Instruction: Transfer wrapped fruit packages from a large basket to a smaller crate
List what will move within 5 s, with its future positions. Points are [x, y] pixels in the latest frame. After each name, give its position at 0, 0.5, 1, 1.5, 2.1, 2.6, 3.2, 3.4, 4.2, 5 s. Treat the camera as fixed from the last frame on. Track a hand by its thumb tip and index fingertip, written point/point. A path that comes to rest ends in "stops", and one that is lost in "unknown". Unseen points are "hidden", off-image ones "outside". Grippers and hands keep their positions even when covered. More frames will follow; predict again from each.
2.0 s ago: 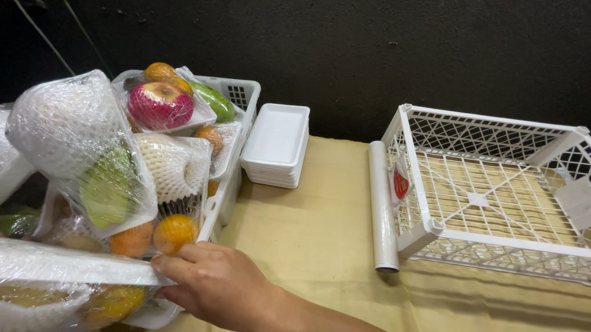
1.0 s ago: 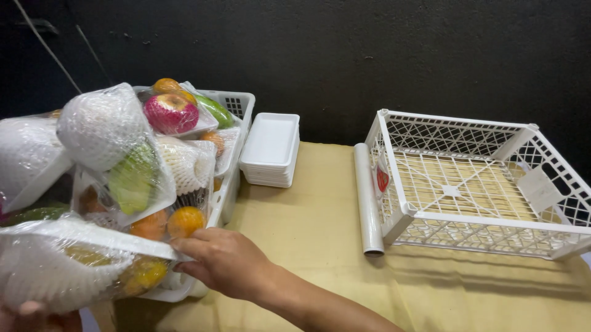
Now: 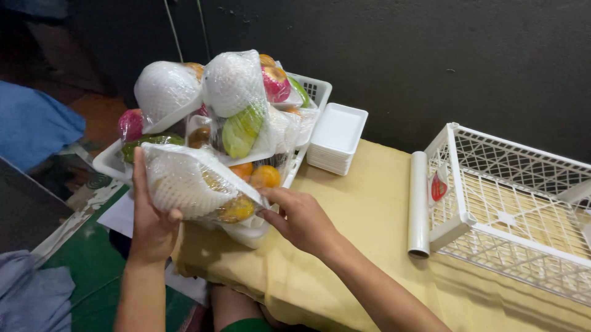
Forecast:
wrapped tray with netted pear and two oranges: [199, 184] [199, 184] [200, 181] [277, 170] [431, 179] [505, 164] [552, 155] [547, 161] [514, 171] [503, 173]
left hand: [178, 216]/[133, 148] [177, 214]/[141, 146] [191, 217]/[139, 139] [268, 207]/[215, 115] [384, 164]/[366, 159] [469, 145]/[441, 151] [554, 142]/[513, 144] [552, 149]/[499, 140] [515, 161]/[469, 153] [508, 176]/[465, 154]
right hand: [259, 212]/[256, 195] [261, 213]/[258, 195] [269, 208]/[265, 190] [348, 207]/[348, 180] [489, 203]/[479, 179] [565, 185]/[539, 169] outside/[570, 163] [589, 161]/[575, 163] [544, 152]/[545, 175] [534, 147]/[522, 174]

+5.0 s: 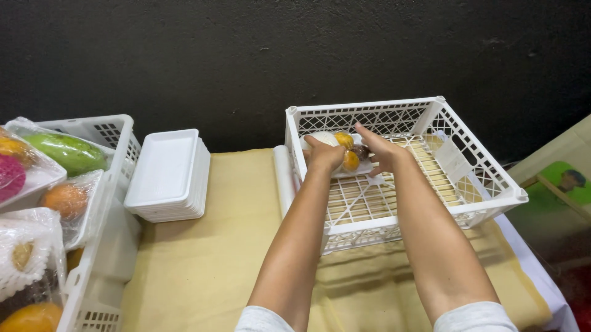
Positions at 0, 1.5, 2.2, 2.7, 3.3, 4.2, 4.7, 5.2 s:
left hand: [346, 151]/[306, 139] [336, 155]/[322, 133] [355, 140]/[341, 117] [286, 186]/[285, 155] outside outside outside outside
right hand: [352, 116]/[362, 138] [369, 163]/[362, 146] [366, 161]/[362, 146] [338, 132]/[345, 120] [106, 204]/[109, 178] outside outside outside

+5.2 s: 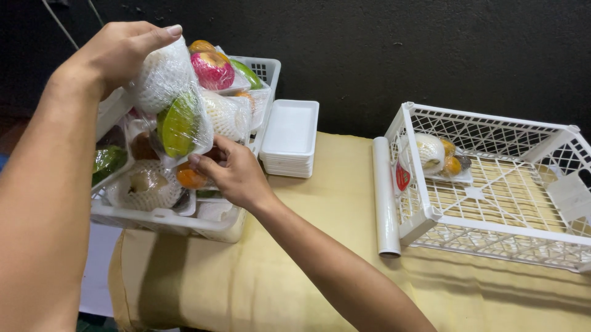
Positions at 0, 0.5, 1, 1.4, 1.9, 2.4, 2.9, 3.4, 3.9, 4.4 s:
wrapped tray with netted fruit and green starfruit: [173, 100] [189, 89] [257, 85] [377, 105] [442, 128] [450, 142] [497, 148] [510, 179] [469, 194] [454, 198]
left hand: [180, 30]/[180, 45] [202, 10]/[202, 31] outside/[260, 11] [360, 38]/[354, 43] [416, 85]/[404, 86] [427, 111]/[413, 113] [499, 114]/[463, 121] [529, 155]/[465, 145] [496, 157]/[437, 160] [472, 188]/[435, 165]
right hand: [191, 158]/[189, 151] [208, 153]/[214, 154] [295, 139]/[289, 124] [439, 117]/[417, 105] [524, 125]/[490, 128] [521, 145]/[498, 143] [562, 145]/[536, 147] [550, 150]/[541, 167] [494, 175]/[491, 191] [483, 187]/[479, 202]

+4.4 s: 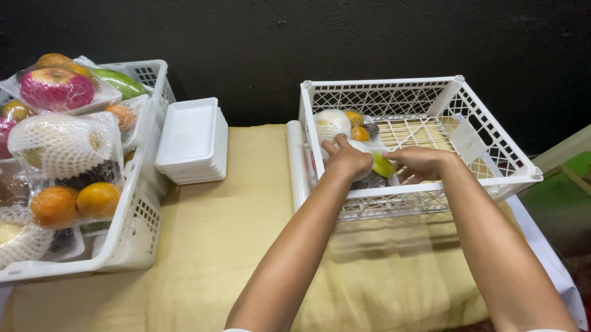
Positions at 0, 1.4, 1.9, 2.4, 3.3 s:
left hand: [371, 156]/[340, 140] [340, 155]/[342, 155] [337, 158]/[340, 152] [333, 155]/[334, 148] [345, 153]/[343, 137]
right hand: [382, 153]/[387, 167] [392, 164]/[387, 161] [390, 165]/[386, 158] [385, 167]/[384, 159] [386, 163]/[387, 157]

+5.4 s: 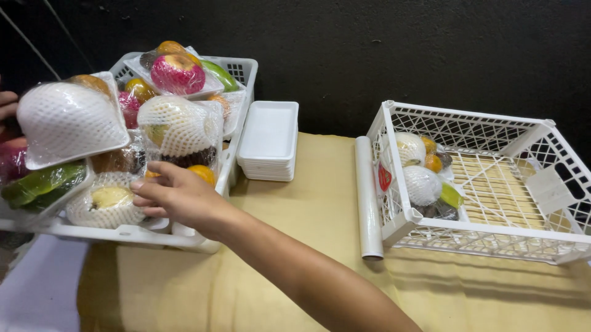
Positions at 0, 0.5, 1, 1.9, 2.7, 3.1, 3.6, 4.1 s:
wrapped tray with large netted fruit, orange and dark fruits: [74, 120] [78, 120] [76, 121] [40, 102] [206, 117] [332, 128] [440, 139] [491, 151]
right hand: [134, 185]/[152, 168] [118, 178]/[149, 155] [106, 175]/[114, 154] [98, 173]/[104, 133] [262, 180]/[280, 126] [376, 175]/[384, 136] [495, 162]/[493, 137] [556, 158]/[534, 153]

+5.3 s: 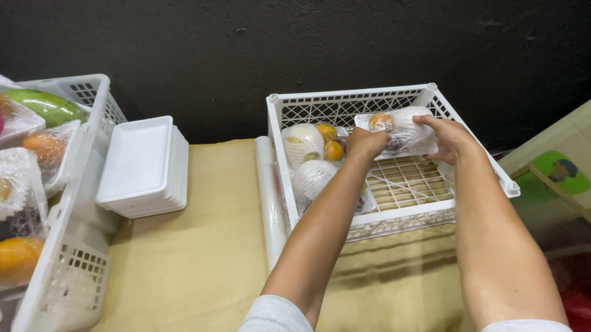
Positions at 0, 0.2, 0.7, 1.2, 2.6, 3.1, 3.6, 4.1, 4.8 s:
left hand: [392, 143]/[372, 139] [388, 146]/[363, 135] [395, 154]/[377, 142] [385, 153]/[375, 143] [380, 157]/[373, 151] [377, 161]/[369, 159] [378, 164]/[369, 162] [379, 163]/[372, 161] [335, 143]/[343, 130]
right hand: [412, 116]/[431, 124] [409, 117]/[428, 122] [412, 122]/[428, 122] [402, 122]/[416, 122] [405, 125]/[419, 126] [405, 126]/[422, 131] [399, 128]/[415, 130] [404, 130]/[419, 132] [408, 126]/[420, 131]

